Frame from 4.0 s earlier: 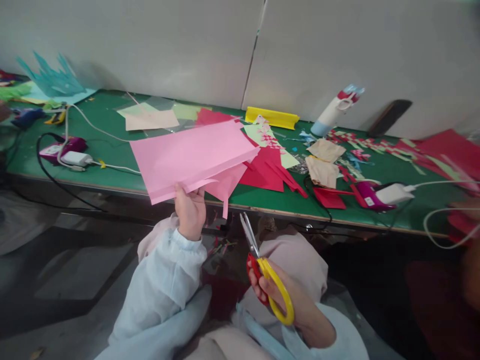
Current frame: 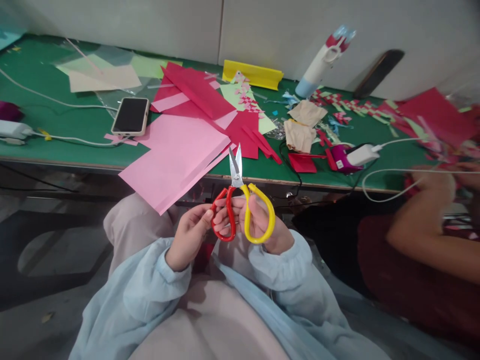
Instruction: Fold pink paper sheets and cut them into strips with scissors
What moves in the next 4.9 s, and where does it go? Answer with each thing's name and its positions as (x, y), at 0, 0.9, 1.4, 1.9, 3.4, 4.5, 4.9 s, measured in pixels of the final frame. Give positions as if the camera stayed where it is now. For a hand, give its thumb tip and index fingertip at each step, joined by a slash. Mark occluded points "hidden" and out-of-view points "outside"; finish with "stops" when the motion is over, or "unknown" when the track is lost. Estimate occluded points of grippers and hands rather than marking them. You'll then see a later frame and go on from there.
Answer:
scissors with red and yellow handles: (239, 188) (247, 187) (243, 191) (229, 198) (223, 203) (228, 212) (228, 210)
left hand: (213, 211)/(218, 209) (221, 223)/(223, 219) (218, 221)/(220, 219) (199, 212)/(213, 206) (210, 215)/(213, 215) (157, 209)/(167, 218) (154, 195)/(154, 195)
right hand: (250, 196)/(220, 207) (265, 193)/(224, 208) (258, 202)/(229, 210) (240, 203)/(213, 216) (239, 215)/(215, 228) (234, 222)/(218, 221) (230, 220)/(220, 219)

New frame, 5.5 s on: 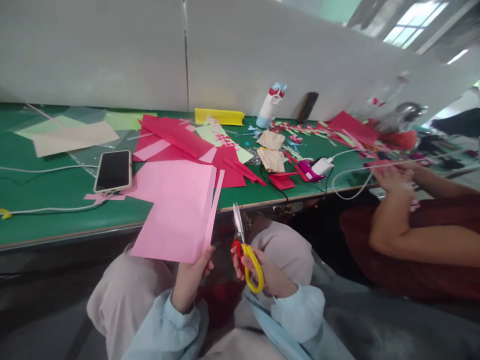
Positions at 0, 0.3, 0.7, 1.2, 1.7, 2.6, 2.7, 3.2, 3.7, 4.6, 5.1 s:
folded pink paper sheet with partly cut strip: (179, 211) (185, 210) (185, 211) (185, 210) (187, 212) (198, 214) stops
scissors with red and yellow handles: (242, 243) (237, 246) (238, 246) (237, 243) (240, 243) (247, 285) (246, 288) (243, 283) stops
left hand: (212, 246)/(212, 255) (218, 247)/(219, 255) (221, 247)/(222, 252) (219, 248)/(220, 254) (202, 252)/(198, 269) (224, 246)/(222, 256) (223, 247)/(218, 259) (227, 249)/(224, 255) (230, 251)/(226, 251) (227, 252)/(226, 265) (228, 252)/(227, 265)
right hand: (242, 256)/(236, 254) (239, 258)/(232, 259) (241, 253)/(233, 261) (240, 250)/(232, 258) (244, 251)/(233, 256) (244, 304)/(240, 297) (243, 308)/(239, 298) (242, 298)/(241, 295) (246, 294)/(244, 295) (248, 296)/(236, 294) (245, 299)/(237, 290)

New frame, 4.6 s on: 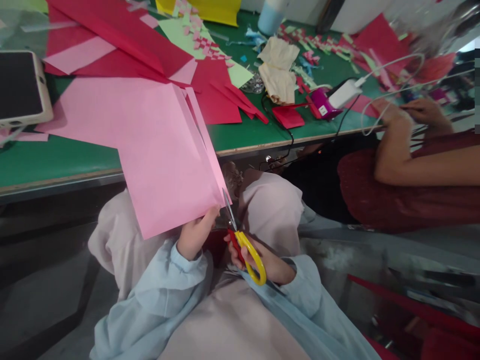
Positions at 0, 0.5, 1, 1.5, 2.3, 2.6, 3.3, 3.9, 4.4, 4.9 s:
right hand: (240, 248)/(227, 244) (237, 250)/(227, 240) (239, 245)/(229, 244) (240, 244)/(228, 246) (239, 243)/(226, 243) (238, 242)/(227, 242) (237, 243)/(229, 242) (238, 241)/(230, 240) stops

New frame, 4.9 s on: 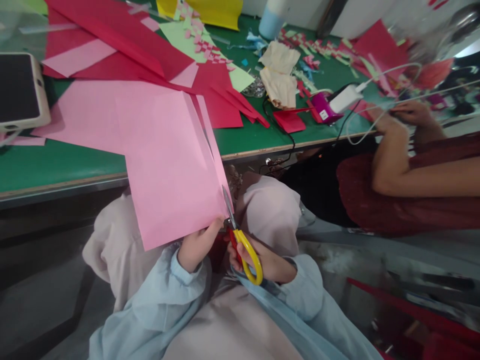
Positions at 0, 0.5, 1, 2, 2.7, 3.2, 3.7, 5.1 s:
scissors with red and yellow handles: (235, 230) (234, 231) (235, 227) (234, 224) (235, 224) (234, 223) (236, 224) (234, 220)
left hand: (221, 216)/(221, 226) (221, 216)/(219, 230) (223, 216)/(219, 232) (224, 217)/(220, 232) (222, 218)/(220, 233) (222, 217)/(220, 231) (223, 217)/(221, 232) (224, 219)/(220, 237)
right hand: (238, 245)/(235, 250) (237, 245)/(236, 249) (237, 241)/(238, 248) (236, 238)/(239, 245) (237, 239)/(242, 245) (237, 237)/(237, 244) stops

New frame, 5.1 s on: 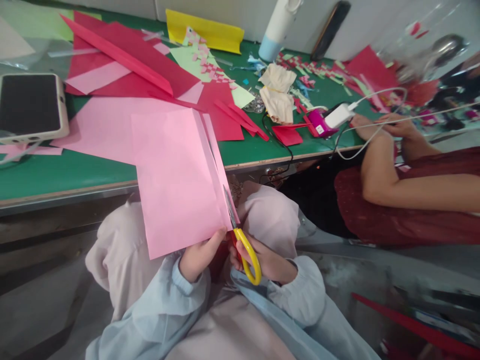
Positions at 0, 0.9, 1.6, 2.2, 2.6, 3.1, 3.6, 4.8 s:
scissors with red and yellow handles: (235, 229) (235, 229) (235, 229) (235, 227) (235, 226) (235, 224) (235, 222) (234, 218)
left hand: (225, 227)/(221, 246) (223, 228)/(221, 243) (222, 228)/(221, 241) (223, 229)/(218, 246) (223, 229)/(218, 246) (225, 230)/(223, 246) (226, 231)/(222, 251) (232, 230)/(239, 253)
right hand: (236, 243)/(236, 251) (236, 242)/(238, 249) (233, 242)/(235, 249) (233, 240)/(234, 246) (234, 238)/(235, 245) (234, 235)/(234, 244) (235, 234)/(234, 240) (235, 230)/(232, 239)

